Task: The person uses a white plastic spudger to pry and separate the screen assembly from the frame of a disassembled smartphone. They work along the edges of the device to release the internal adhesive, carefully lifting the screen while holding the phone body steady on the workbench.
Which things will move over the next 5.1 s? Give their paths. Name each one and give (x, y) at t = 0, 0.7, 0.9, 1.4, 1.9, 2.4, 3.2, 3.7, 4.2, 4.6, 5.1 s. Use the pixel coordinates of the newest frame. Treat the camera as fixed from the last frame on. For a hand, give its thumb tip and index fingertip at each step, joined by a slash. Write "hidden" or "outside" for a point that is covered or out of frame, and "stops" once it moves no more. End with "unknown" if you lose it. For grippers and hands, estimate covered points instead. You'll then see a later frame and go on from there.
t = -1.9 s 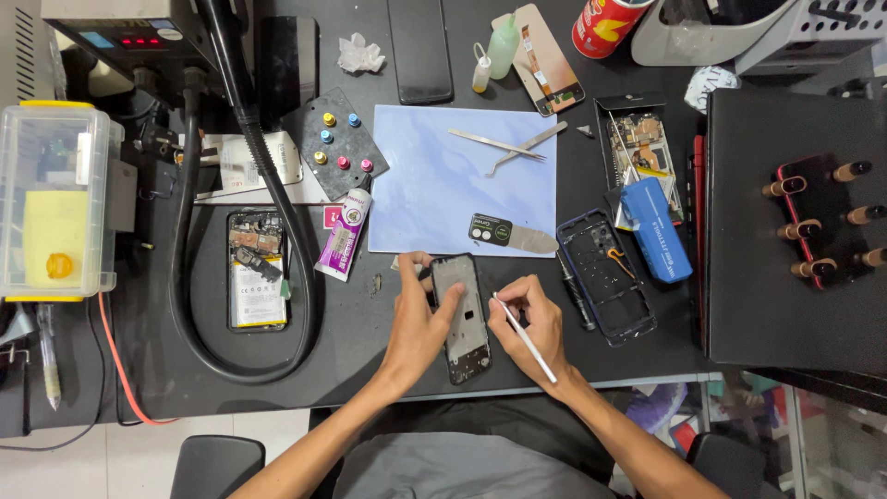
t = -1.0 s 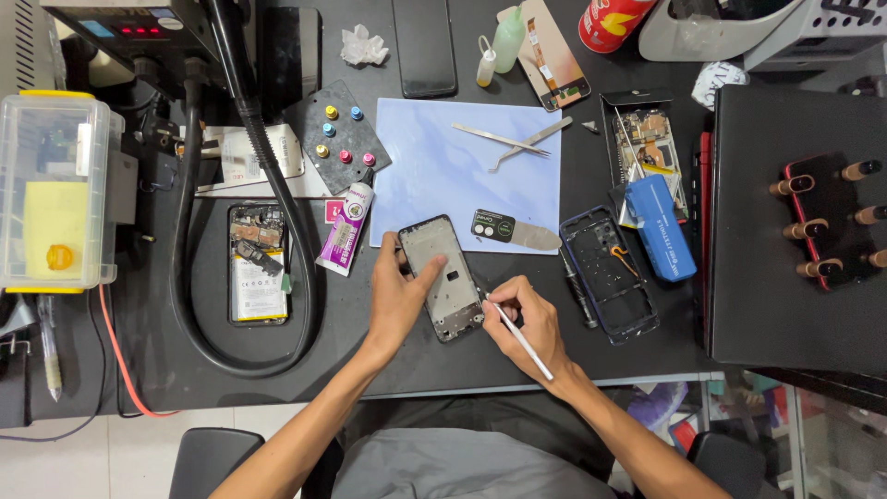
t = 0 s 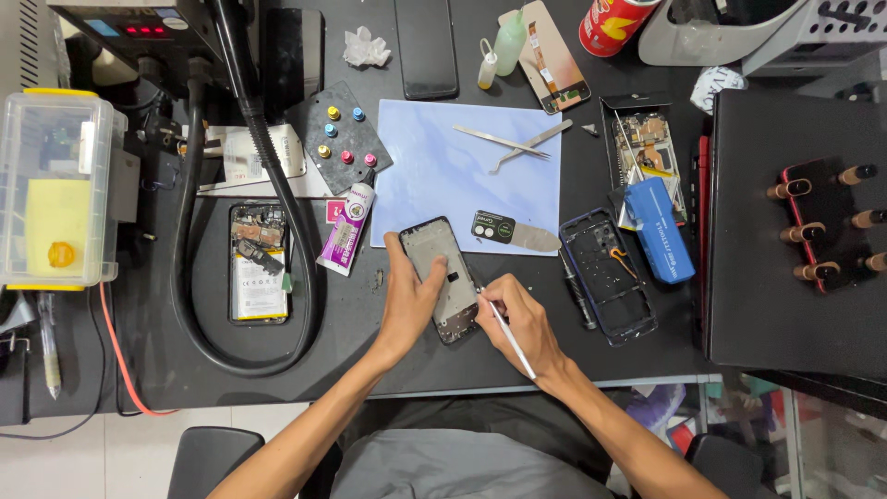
phone frame with grey metal plate: (442, 280) (443, 279) (443, 280) (447, 282) (447, 282) (445, 286) (440, 274) (432, 271) stops
thin white spudger tool: (504, 331) (506, 330) (509, 338) (514, 348) (517, 354) (512, 337) (517, 344) (521, 348) (520, 348) (554, 316) (545, 318)
left hand: (442, 257)/(413, 241) (442, 257)/(414, 243) (443, 258)/(414, 244) (445, 260)/(417, 245) (444, 260)/(417, 246) (443, 264)/(416, 248) (446, 261)/(406, 237) (437, 257)/(399, 229) (437, 257)/(399, 230) (435, 248)/(414, 221) (433, 252)/(414, 221)
right hand: (479, 306)/(491, 298) (481, 306)/(493, 298) (484, 312)/(495, 306) (488, 320)/(499, 315) (490, 329)/(503, 324) (491, 313)/(501, 309) (491, 320)/(503, 314) (493, 327)/(507, 320) (493, 325)/(504, 319) (533, 283)/(519, 277) (524, 293)/(510, 293)

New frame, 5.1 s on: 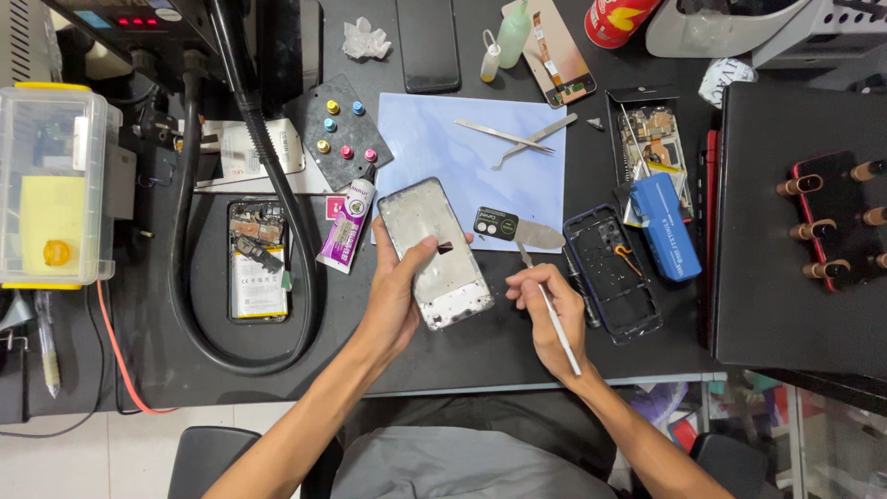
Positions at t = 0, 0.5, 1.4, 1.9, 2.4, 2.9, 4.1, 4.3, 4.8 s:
phone frame with grey metal plate: (435, 254) (437, 263) (421, 263) (430, 272) (425, 271) (424, 272) (426, 264) (427, 262) (433, 269)
thin white spudger tool: (549, 309) (544, 322) (573, 302) (561, 304) (551, 326) (536, 325) (518, 332) stops
left hand: (433, 241)/(414, 209) (438, 258)/(393, 204) (419, 257)/(394, 221) (435, 261)/(446, 253) (428, 262)/(419, 252) (434, 276)/(404, 256) (436, 268)/(408, 243) (436, 266)/(406, 238) (446, 278)/(414, 251)
right hand: (528, 283)/(514, 283) (516, 306)/(512, 310) (584, 265)/(550, 289) (567, 275)/(543, 287) (541, 313)/(533, 307) (507, 299)/(517, 294) (495, 307)/(504, 297) (497, 304)/(506, 293) (496, 308)/(507, 301)

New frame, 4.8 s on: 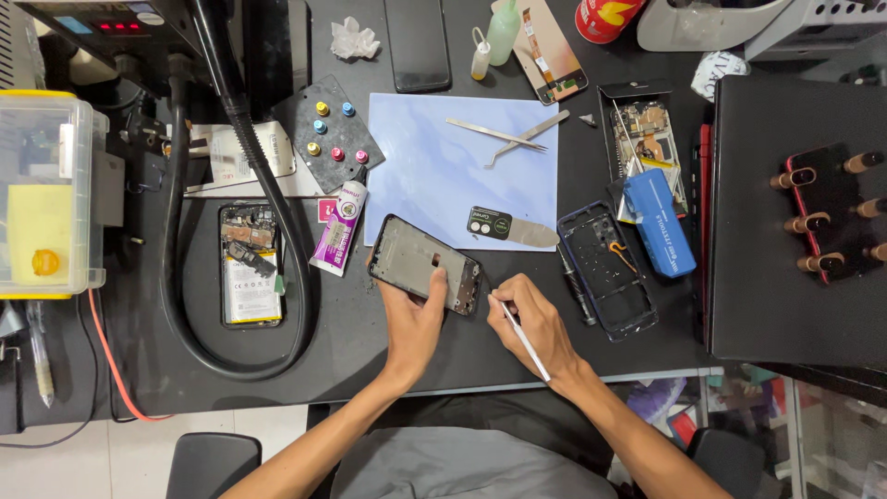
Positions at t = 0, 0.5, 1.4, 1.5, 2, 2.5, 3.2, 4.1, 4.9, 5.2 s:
thin white spudger tool: (514, 326) (514, 323) (518, 324) (520, 325) (520, 325) (517, 324) (515, 337) (509, 343) stops
left hand: (439, 274)/(406, 247) (436, 265)/(407, 240) (433, 263)/(403, 234) (432, 262)/(399, 231) (433, 261)/(400, 229) (435, 256)/(403, 224) (435, 255)/(407, 218) (443, 253)/(404, 215) (442, 252)/(381, 218) (443, 253)/(384, 212)

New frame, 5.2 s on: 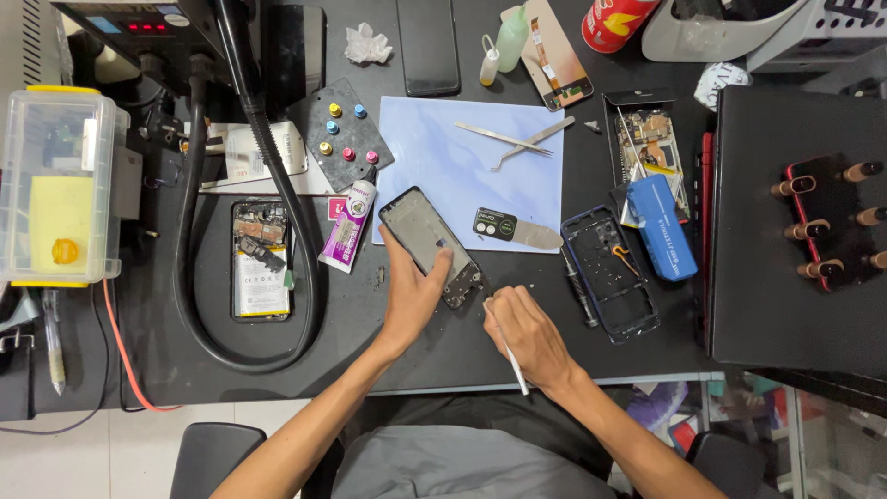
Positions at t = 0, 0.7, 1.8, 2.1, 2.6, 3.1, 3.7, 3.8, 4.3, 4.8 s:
thin white spudger tool: (507, 347) (513, 339) (512, 339) (511, 338) (510, 339) (511, 340) (519, 322) (523, 318) (517, 330) (517, 330)
left hand: (447, 251)/(390, 211) (446, 262)/(392, 239) (439, 255)/(377, 231) (440, 255)/(378, 228) (440, 256)/(379, 229) (441, 254)/(383, 223) (442, 252)/(387, 219) (444, 251)/(384, 218) (450, 260)/(415, 239) (450, 261)/(416, 241)
right hand: (489, 315)/(491, 304) (490, 309)/(498, 302) (489, 308)/(498, 303) (488, 310)/(496, 305) (488, 309)/(497, 306) (490, 312)/(499, 303) (497, 302)/(504, 291) (501, 299)/(507, 287) (494, 308)/(505, 301) (494, 309)/(505, 304)

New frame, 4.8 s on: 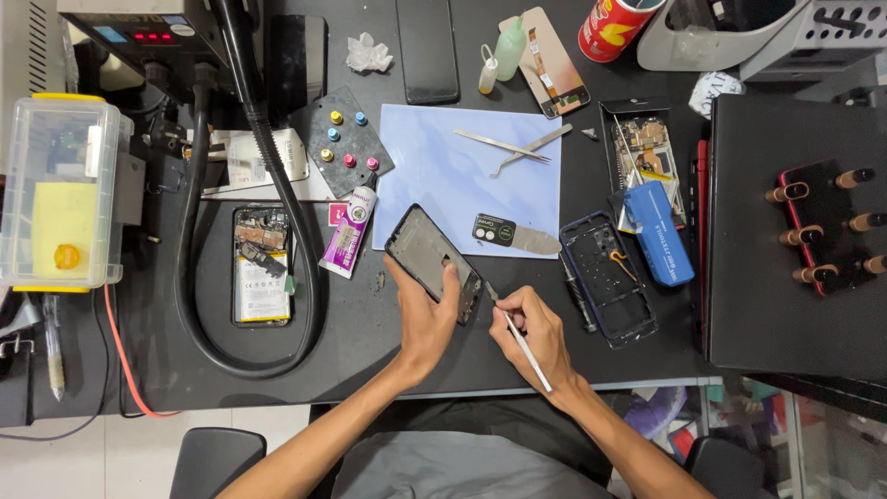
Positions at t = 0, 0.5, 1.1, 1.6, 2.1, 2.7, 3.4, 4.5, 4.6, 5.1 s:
left hand: (451, 267)/(417, 248) (449, 264)/(413, 237) (448, 258)/(404, 220) (450, 257)/(417, 221) (451, 256)/(421, 219) (452, 255)/(420, 221) (448, 256)/(417, 222) (447, 257)/(420, 226) (447, 258)/(418, 225) (446, 258)/(414, 222)

